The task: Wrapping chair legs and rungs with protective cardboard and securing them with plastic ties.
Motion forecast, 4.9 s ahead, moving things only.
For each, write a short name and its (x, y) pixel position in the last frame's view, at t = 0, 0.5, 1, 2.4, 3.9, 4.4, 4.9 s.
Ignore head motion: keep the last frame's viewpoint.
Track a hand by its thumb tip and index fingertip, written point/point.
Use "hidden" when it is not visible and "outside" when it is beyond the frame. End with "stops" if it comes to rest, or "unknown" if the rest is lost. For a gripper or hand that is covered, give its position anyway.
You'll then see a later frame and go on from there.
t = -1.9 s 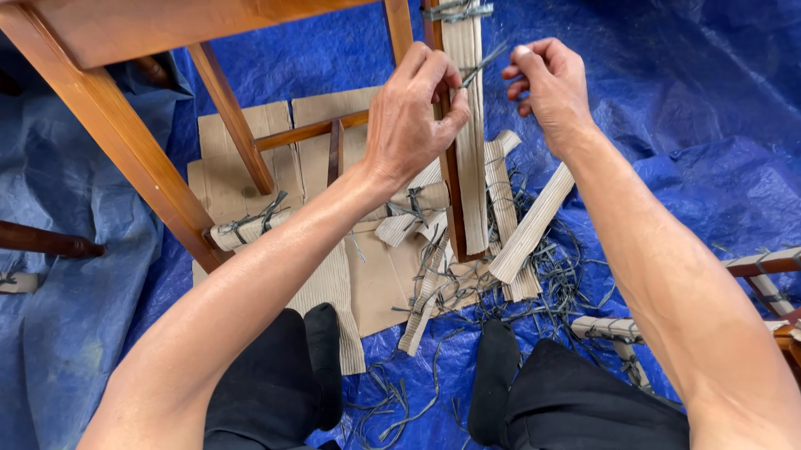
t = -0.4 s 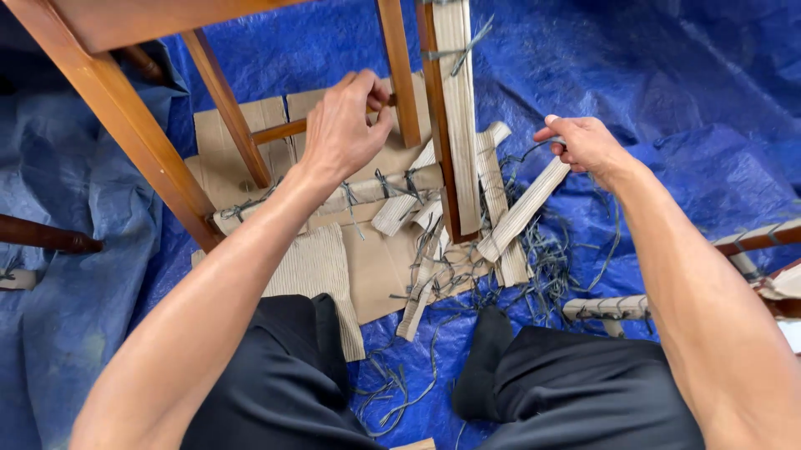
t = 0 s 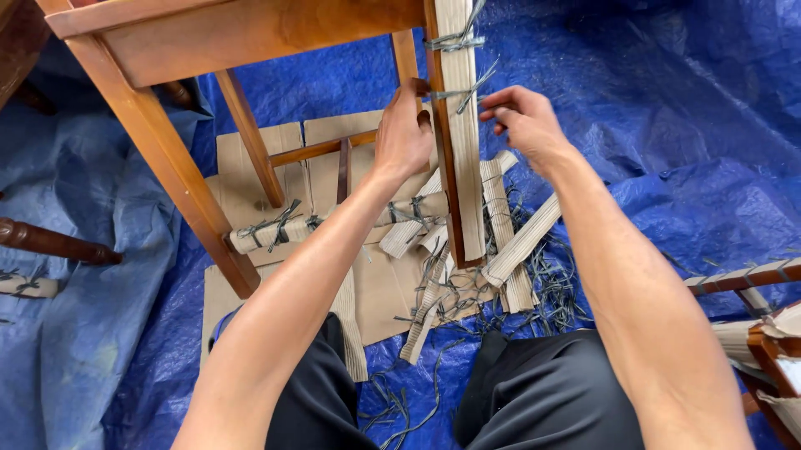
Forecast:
grey plastic tie: (492, 152) (430, 131) (461, 140) (459, 129) (471, 131) (470, 128) (474, 125)
left hand: (417, 124)/(424, 90) (432, 141)/(441, 139) (417, 143)/(415, 152) (457, 160)/(450, 159) (469, 122)/(467, 149) (454, 120)/(453, 132) (469, 121)/(459, 134)
right hand: (498, 113)/(485, 103) (476, 124)/(459, 114) (504, 139)/(498, 137) (463, 128)/(459, 132) (482, 134)/(478, 137) (495, 125)/(498, 138) (495, 114)/(494, 128)

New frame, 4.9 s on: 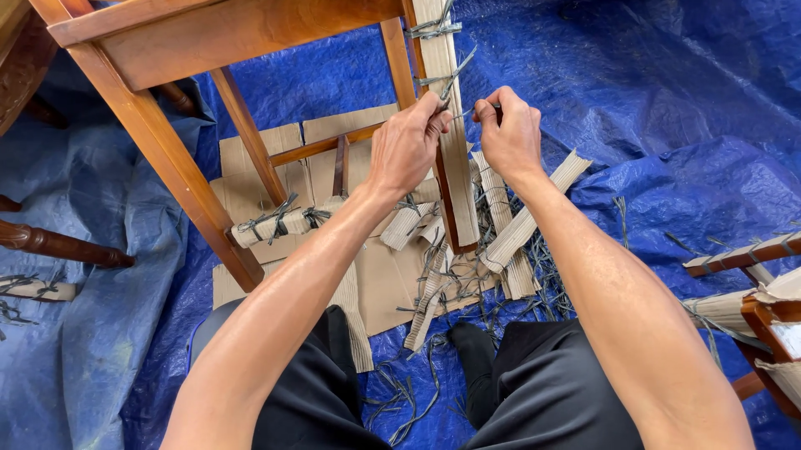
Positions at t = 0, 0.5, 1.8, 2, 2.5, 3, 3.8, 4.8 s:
grey plastic tie: (456, 115) (453, 114) (453, 98) (458, 102) (454, 112) (457, 115) stops
left hand: (448, 110)/(441, 124) (448, 112)/(439, 126) (463, 96)/(453, 101) (458, 104)/(453, 100) (438, 106)/(435, 118) (449, 123)/(446, 124) (450, 109)/(451, 109) (437, 101)/(445, 99)
right hand: (477, 103)/(477, 117) (471, 111)/(467, 116) (451, 119)/(445, 109) (454, 111)/(447, 111) (462, 108)/(458, 111) (462, 121)/(461, 113) (468, 119)/(469, 111) (478, 133)/(487, 116)

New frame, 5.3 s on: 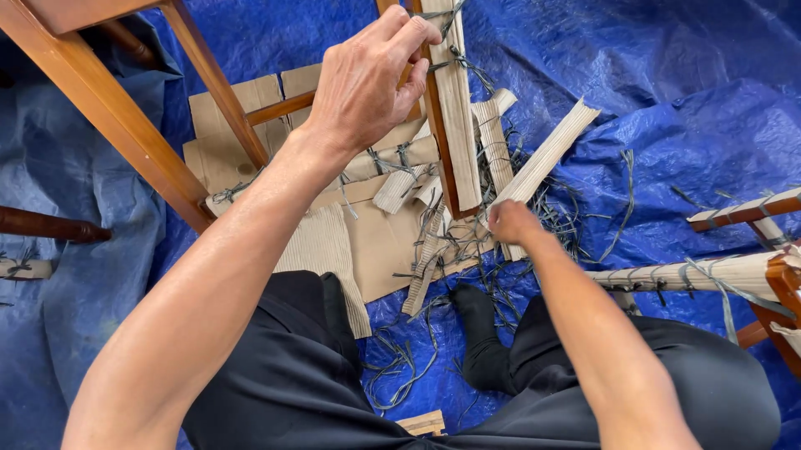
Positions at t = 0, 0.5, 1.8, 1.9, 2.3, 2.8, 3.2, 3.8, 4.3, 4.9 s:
grey plastic tie: hidden (493, 105) (415, 95) (416, 101) (416, 120) (439, 127) (445, 119) (454, 108) (453, 105) (456, 100)
left hand: (413, 52)/(429, 38) (376, 72)/(380, 74) (390, 99)/(396, 98) (379, 102)/(384, 102) (383, 142)/(387, 150) (423, 169)/(419, 175) (466, 123)/(454, 132) (443, 96)/(436, 112) (442, 98)/(441, 109) (432, 80)/(436, 105)
right hand: (487, 226)/(495, 229) (506, 110)/(500, 98) (486, 114)/(481, 125) (494, 124)/(490, 134) (499, 121)/(475, 119) (454, 129)/(450, 128) (455, 129)/(450, 135) (456, 109)/(453, 106) (467, 99)/(476, 103) (484, 88)/(493, 96)

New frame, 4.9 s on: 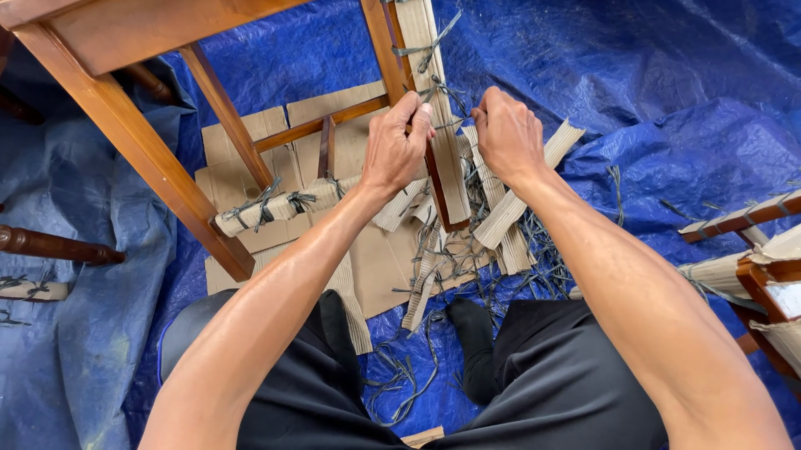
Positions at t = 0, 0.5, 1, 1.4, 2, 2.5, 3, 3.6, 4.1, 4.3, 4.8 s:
grey plastic tie: (449, 124) (448, 125) (453, 122) (446, 120) (457, 97) (449, 112) (449, 120) (441, 121) (445, 130) (446, 131) (451, 128)
left hand: (425, 106)/(430, 128) (430, 112)/(430, 137) (428, 117)/(427, 139) (432, 115)/(431, 138) (454, 103)/(444, 109) (434, 121)/(436, 121) (431, 110)/(435, 109) (422, 114)/(425, 114) (413, 112)/(416, 111) (417, 113)/(420, 113) (405, 118)/(418, 100)
right hand: (476, 113)/(485, 119) (463, 129)/(458, 143) (459, 123)/(461, 129) (459, 109)/(459, 118) (450, 118)/(440, 130) (449, 125)/(449, 124) (453, 119)/(455, 114) (455, 125)/(459, 122) (467, 137)/(465, 136) (464, 141)/(469, 133) (480, 256)/(479, 258)

